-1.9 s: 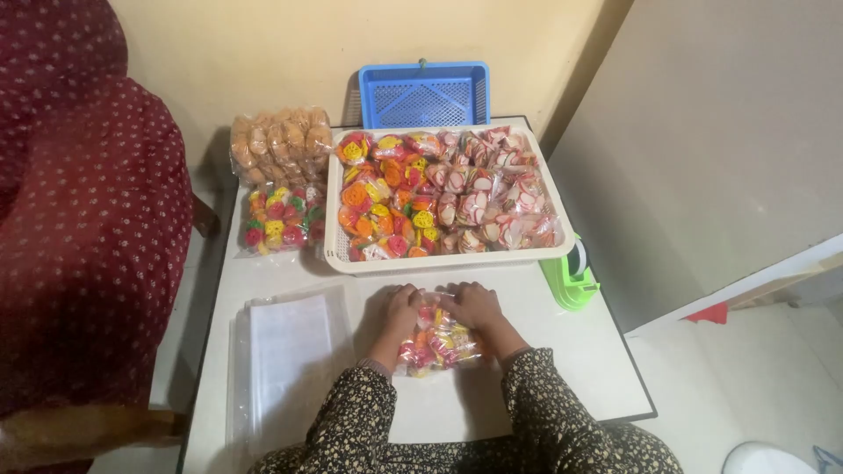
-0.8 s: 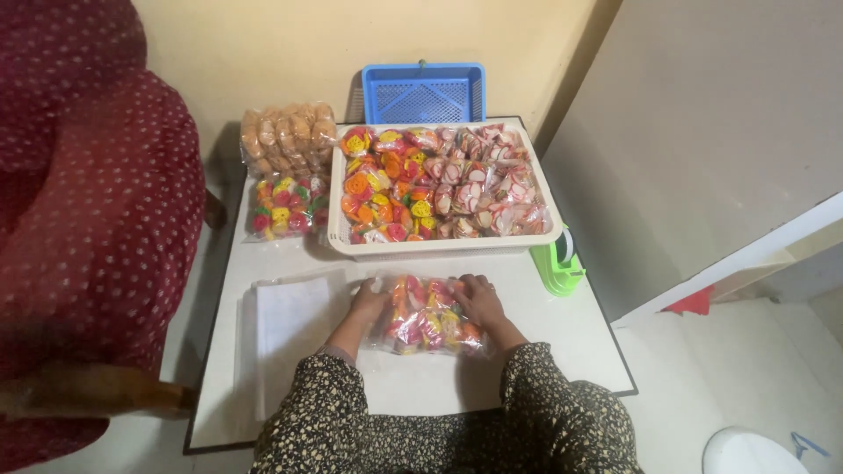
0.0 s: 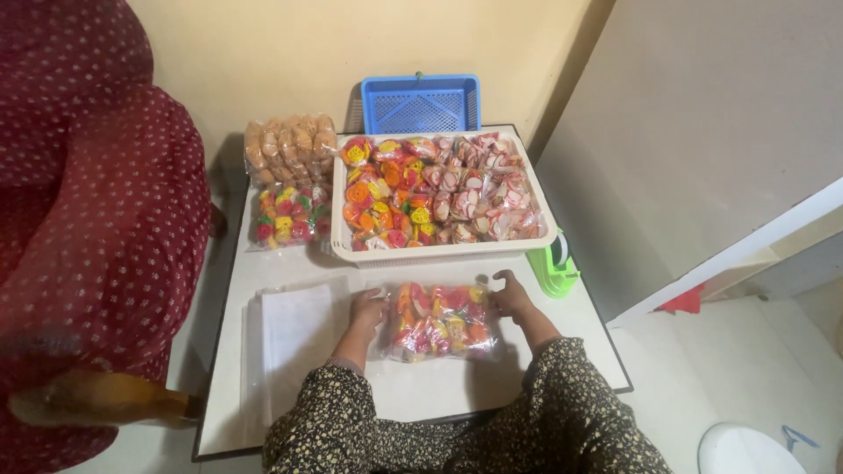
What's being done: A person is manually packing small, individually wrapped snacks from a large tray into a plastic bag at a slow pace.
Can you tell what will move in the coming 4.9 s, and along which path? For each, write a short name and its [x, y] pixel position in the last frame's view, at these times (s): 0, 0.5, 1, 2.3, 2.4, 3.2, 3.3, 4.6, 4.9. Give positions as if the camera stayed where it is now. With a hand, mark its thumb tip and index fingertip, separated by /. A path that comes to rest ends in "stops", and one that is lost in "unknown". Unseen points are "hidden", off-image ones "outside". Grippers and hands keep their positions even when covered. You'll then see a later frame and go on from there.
left hand: [388, 300]/[376, 290] [383, 282]/[381, 279] [367, 271]/[375, 278] [374, 281]/[368, 270] [376, 284]/[374, 277] [377, 291]/[377, 285] [379, 290]/[380, 284] [379, 298]/[381, 286] [378, 300]/[379, 289]
right hand: [490, 293]/[496, 278] [496, 289]/[492, 282] [487, 287]/[485, 273] [494, 280]/[493, 273] [494, 279]/[492, 273] [491, 284]/[493, 282] [489, 280]/[492, 279] [493, 275]/[494, 272] [494, 275]/[497, 273]

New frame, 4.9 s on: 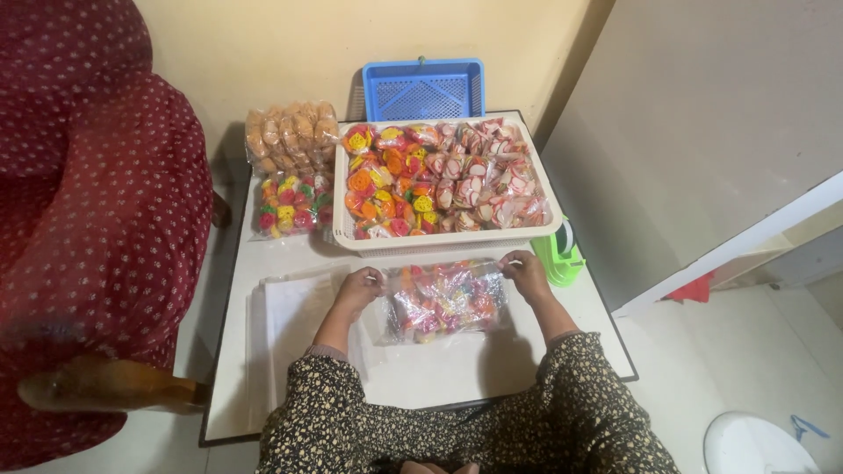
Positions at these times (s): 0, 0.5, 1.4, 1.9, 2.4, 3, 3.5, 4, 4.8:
clear plastic bag of red, orange and yellow snacks: [444, 300] [446, 299] [443, 293] [441, 292] [441, 290] [441, 289] [440, 283] [443, 280] [442, 272]
left hand: [382, 291]/[383, 281] [393, 300]/[388, 290] [382, 289]/[385, 292] [382, 291]/[387, 291] [397, 313]/[392, 296] [389, 304]/[390, 300] [387, 294]/[389, 290] [388, 289]/[395, 288] [394, 278]/[398, 270]
right hand: [498, 265]/[502, 264] [497, 291]/[498, 276] [496, 275]/[496, 273] [501, 277]/[497, 282] [497, 300]/[490, 287] [493, 294]/[494, 289] [496, 285]/[493, 285] [500, 275]/[494, 278] [495, 273]/[491, 266]

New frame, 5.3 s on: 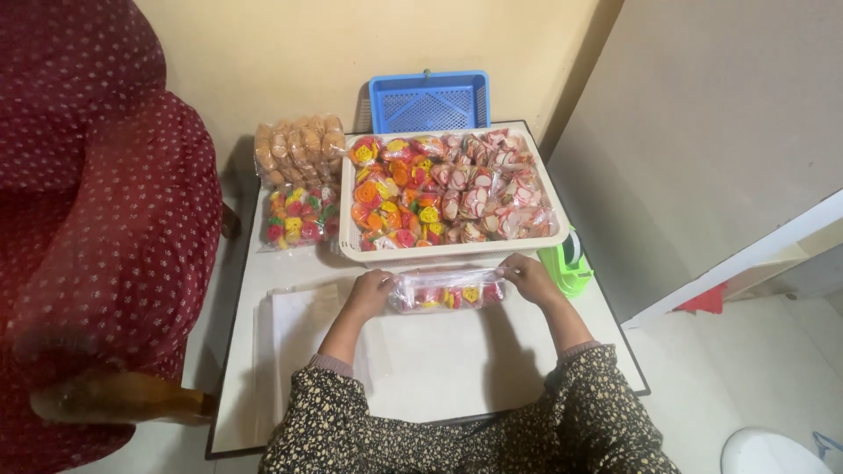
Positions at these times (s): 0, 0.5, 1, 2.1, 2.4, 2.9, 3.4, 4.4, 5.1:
clear plastic bag of red, orange and yellow snacks: [448, 290] [448, 289] [449, 288] [445, 292] [447, 293] [447, 294] [444, 294] [438, 298] [436, 303]
left hand: [392, 282]/[394, 284] [391, 270]/[394, 278] [397, 269]/[399, 263] [451, 289]/[454, 273] [450, 289]/[456, 279] [450, 293]/[467, 286] [447, 286]/[461, 282] [446, 292]/[452, 283] [449, 293]/[454, 294]
right hand: [499, 274]/[499, 273] [496, 266]/[495, 266] [495, 263]/[494, 271] [471, 311]/[470, 282] [494, 270]/[488, 254] [498, 273]/[491, 266] [490, 272]/[499, 256] [467, 299]/[466, 290] [454, 300]/[449, 283]

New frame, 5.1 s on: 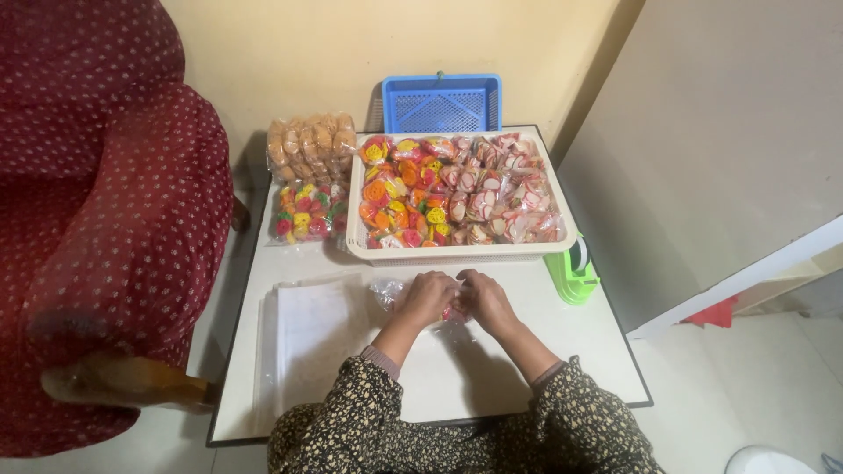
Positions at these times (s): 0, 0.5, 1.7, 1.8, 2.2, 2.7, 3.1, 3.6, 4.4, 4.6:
left hand: [452, 290]/[457, 292] [407, 295]/[413, 282] [412, 291]/[413, 279] [413, 292]/[413, 279] [414, 294]/[420, 283] [419, 290]/[425, 283] [420, 288]/[422, 286] [420, 288]/[426, 282] [432, 313]/[427, 295] [433, 326]/[430, 293]
right hand: [457, 297]/[453, 281] [460, 297]/[455, 286] [453, 292]/[455, 284] [453, 292]/[454, 283] [457, 292]/[457, 284] [468, 286]/[466, 284] [460, 278]/[463, 282] [466, 280]/[462, 284] [475, 310]/[481, 294] [469, 317]/[470, 298]

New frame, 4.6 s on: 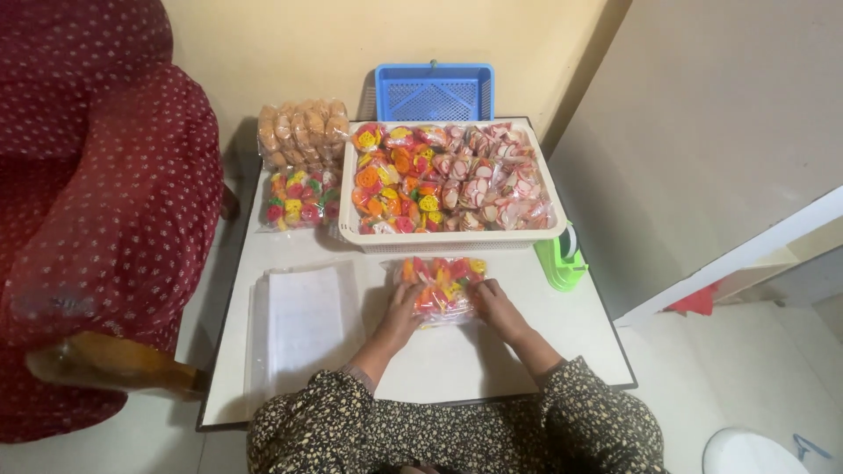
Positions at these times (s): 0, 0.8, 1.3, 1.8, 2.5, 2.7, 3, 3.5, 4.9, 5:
left hand: [428, 317]/[425, 284] [441, 321]/[440, 281] [438, 317]/[440, 283] [440, 326]/[441, 282] [439, 317]/[446, 290] stops
right hand: [464, 307]/[465, 289] [460, 317]/[450, 287] [442, 323]/[440, 276] [446, 322]/[442, 278] [551, 272]/[553, 264] [592, 271]/[596, 270] [578, 263]/[579, 267] [588, 264]/[590, 269] [537, 272]/[536, 270] [515, 276]/[514, 273]

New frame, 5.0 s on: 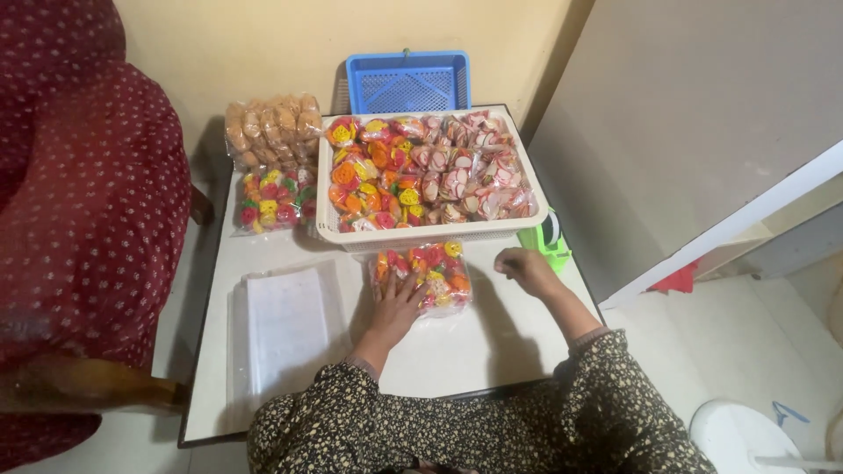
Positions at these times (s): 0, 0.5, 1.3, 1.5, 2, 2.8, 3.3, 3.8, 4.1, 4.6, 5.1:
left hand: [421, 309]/[430, 282] [422, 306]/[430, 281] [420, 308]/[422, 290] [420, 307]/[423, 288] [420, 311]/[427, 280] [405, 307]/[407, 274] [401, 307]/[406, 276] stops
right hand: [497, 266]/[496, 263] [445, 315]/[439, 296] [439, 292]/[436, 276] [435, 288]/[436, 274] [445, 287]/[442, 261] [499, 252]/[495, 241] [564, 248]/[568, 249] [563, 245]/[564, 249] [565, 258]/[562, 262] [565, 269]/[564, 270] [551, 237]/[560, 236]

